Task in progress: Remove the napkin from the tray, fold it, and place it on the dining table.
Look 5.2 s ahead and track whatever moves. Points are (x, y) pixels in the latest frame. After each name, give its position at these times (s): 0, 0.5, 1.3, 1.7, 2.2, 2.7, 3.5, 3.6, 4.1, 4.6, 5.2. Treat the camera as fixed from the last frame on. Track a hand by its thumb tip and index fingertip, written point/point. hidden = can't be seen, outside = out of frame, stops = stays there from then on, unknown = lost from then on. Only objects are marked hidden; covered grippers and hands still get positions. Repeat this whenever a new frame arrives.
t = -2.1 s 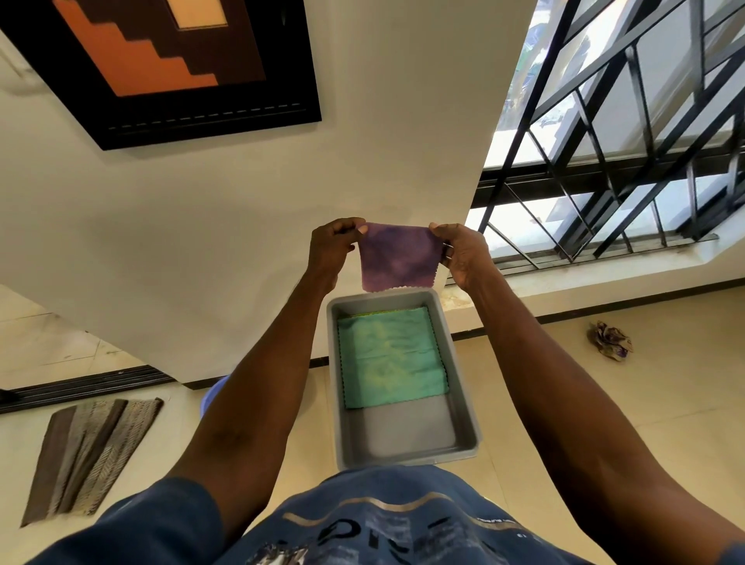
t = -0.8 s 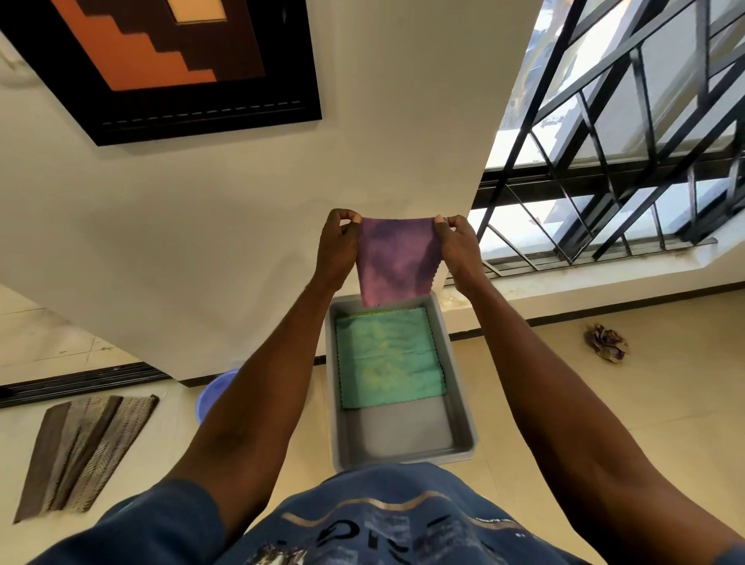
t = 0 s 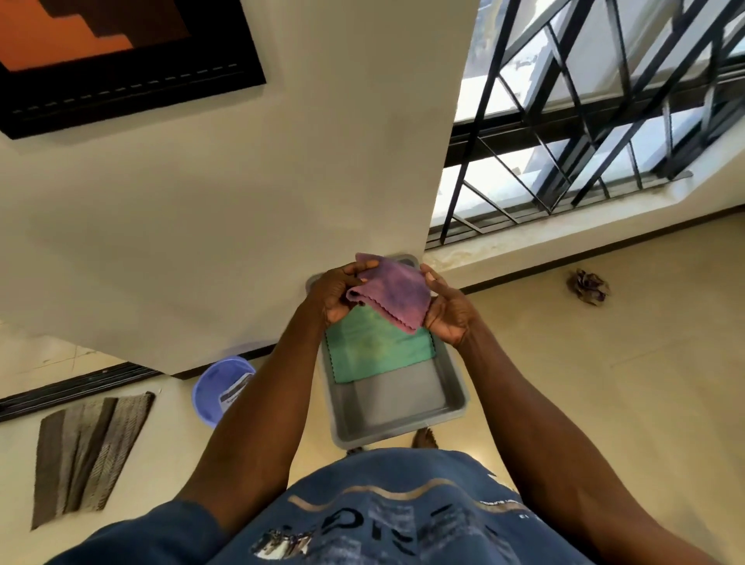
purple-pink napkin: (393, 291) (442, 301) (577, 476) outside outside outside hidden hidden hidden hidden hidden
left hand: (363, 292)/(377, 270) (408, 301)/(412, 261) (544, 418)/(559, 440) outside outside outside unknown
right hand: (419, 283)/(412, 272) (465, 321)/(471, 303) (598, 498)/(586, 479) outside outside outside unknown

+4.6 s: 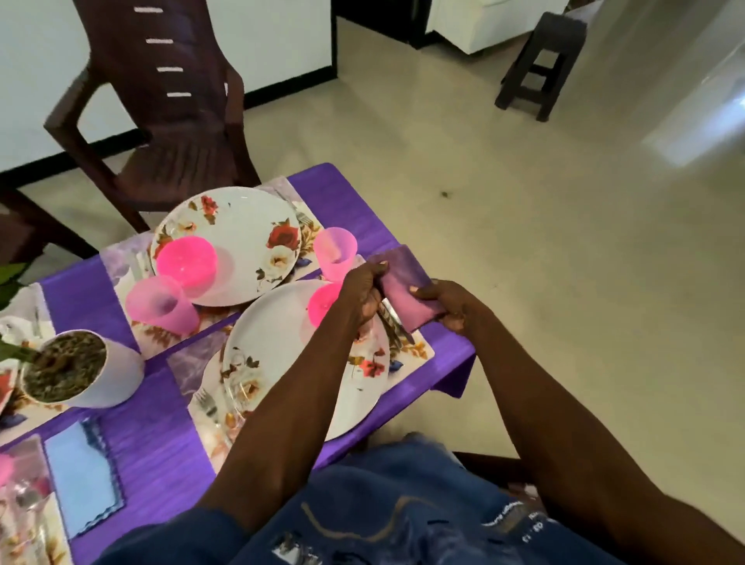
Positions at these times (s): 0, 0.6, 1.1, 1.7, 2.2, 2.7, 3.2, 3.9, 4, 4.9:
purple-pink napkin: (406, 287) (393, 265) (393, 267) (393, 259) (393, 259) hidden hidden hidden hidden hidden
left hand: (389, 270)/(392, 262) (371, 283)/(377, 273) (364, 270)/(368, 265) (379, 285)/(379, 280) (261, 426)/(243, 424) outside outside outside outside unknown
right hand: (410, 294)/(409, 295) (397, 275)/(402, 269) (400, 269)/(406, 262) (396, 259)/(396, 266) (276, 399)/(273, 393) outside outside outside outside unknown

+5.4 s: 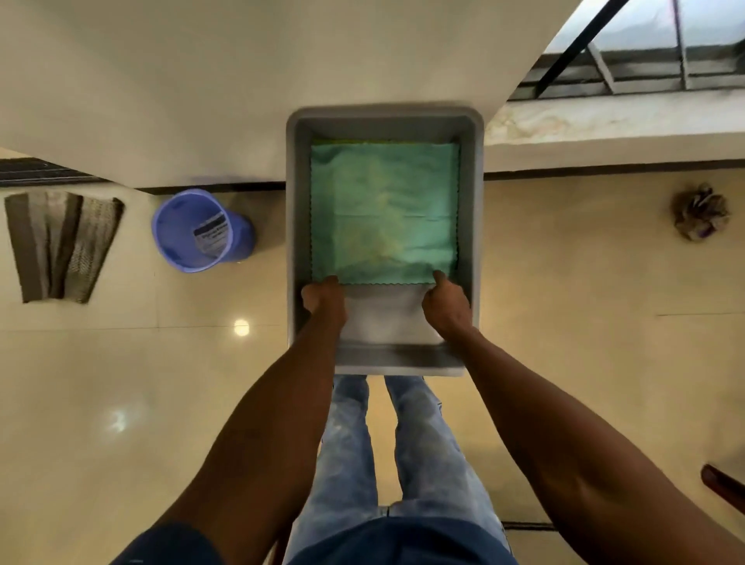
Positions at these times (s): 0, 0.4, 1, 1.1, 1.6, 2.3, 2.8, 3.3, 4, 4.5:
teal green napkin: (384, 213) (382, 212) (384, 205) (383, 212) (357, 210) (405, 125) (426, 253) (402, 380) (406, 367) (389, 354)
left hand: (328, 280)/(318, 282) (315, 274)/(318, 273) (348, 246)/(352, 236) (350, 233)/(349, 231) (340, 199)/(335, 199) outside (282, 303)/(260, 314) (405, 413)/(405, 422) (405, 408)/(404, 407) (402, 400)/(399, 396)
right hand: (437, 294)/(437, 271) (422, 294)/(421, 257) (400, 284)/(392, 248) (396, 288)/(374, 255) (443, 186)/(432, 115) (623, 206)/(605, 180) (610, 365)/(602, 369) (425, 433)/(430, 444) (422, 428)/(405, 437) (402, 417)/(387, 407)

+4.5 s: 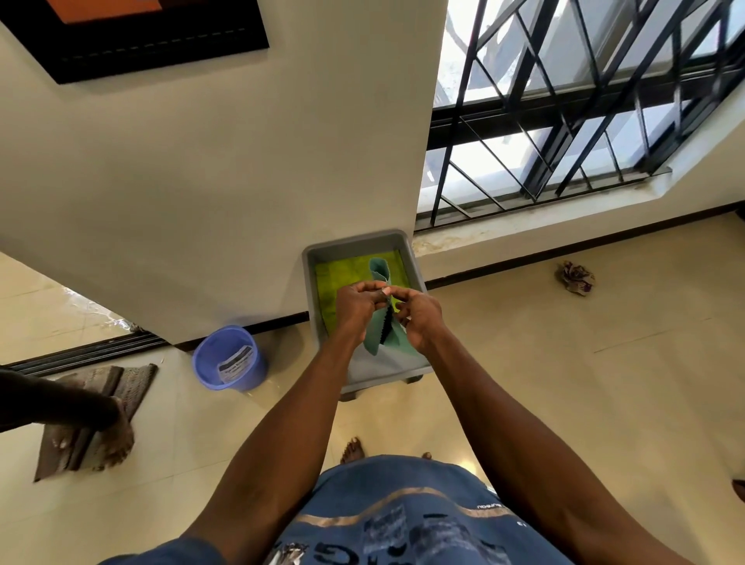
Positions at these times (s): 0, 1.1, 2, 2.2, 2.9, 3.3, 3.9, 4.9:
teal green napkin: (383, 315) (359, 254) (368, 257) (366, 255) (354, 223) (351, 218) (339, 233) (381, 271)
left hand: (389, 294)/(387, 288) (304, 207)/(310, 201) (370, 210)/(368, 199) (374, 198)/(374, 191) (326, 166)/(320, 165) (327, 161)/(322, 160) (351, 181)/(354, 174) (359, 260)/(367, 251)
right hand: (391, 301)/(383, 295) (376, 207)/(383, 204) (378, 208)/(381, 203) (392, 248)/(394, 245) (417, 273)/(421, 275) (411, 263)/(418, 271) (346, 235)/(351, 222) (386, 232)/(386, 231)

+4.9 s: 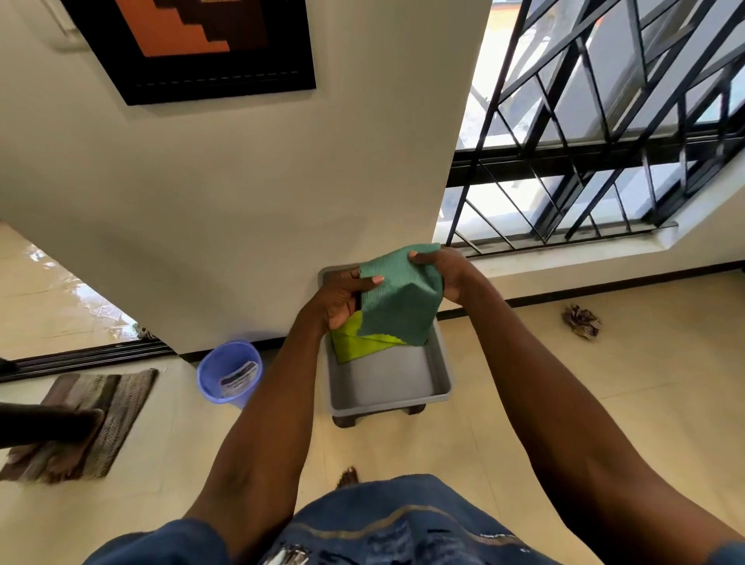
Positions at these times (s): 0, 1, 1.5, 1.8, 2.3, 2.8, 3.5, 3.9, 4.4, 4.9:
teal green napkin: (400, 295) (382, 308) (382, 299) (386, 283) (384, 273) (383, 284) (386, 278) (391, 269) (395, 281) (410, 305)
left hand: (382, 282)/(389, 274) (352, 302)/(349, 283) (350, 278)/(348, 268) (351, 271)/(350, 253) (351, 259)/(350, 244) (351, 258)/(351, 247) (355, 258)/(352, 252) (358, 250)/(356, 246) (359, 248)/(358, 244) (392, 296)/(384, 275)
right hand: (408, 258)/(407, 258) (411, 305)/(410, 284) (412, 281)/(416, 272) (421, 268)/(423, 261) (426, 262)/(427, 260) (421, 270)/(423, 264) (426, 267)/(423, 260) (430, 251)/(428, 250) (424, 248)/(417, 246) (430, 298)/(428, 283)

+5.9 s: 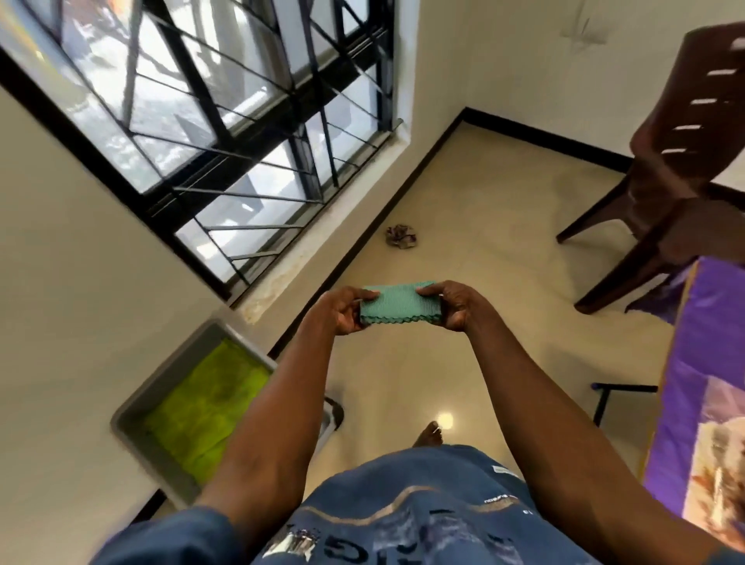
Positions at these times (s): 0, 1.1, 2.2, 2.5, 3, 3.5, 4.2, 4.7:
teal green napkin: (399, 304) (642, 143) outside outside outside outside outside outside
left hand: (381, 301)/(380, 304) (612, 126)/(631, 123) outside outside outside outside outside outside
right hand: (418, 298)/(413, 296) (684, 158)/(686, 146) outside outside outside outside outside outside/(743, 327)

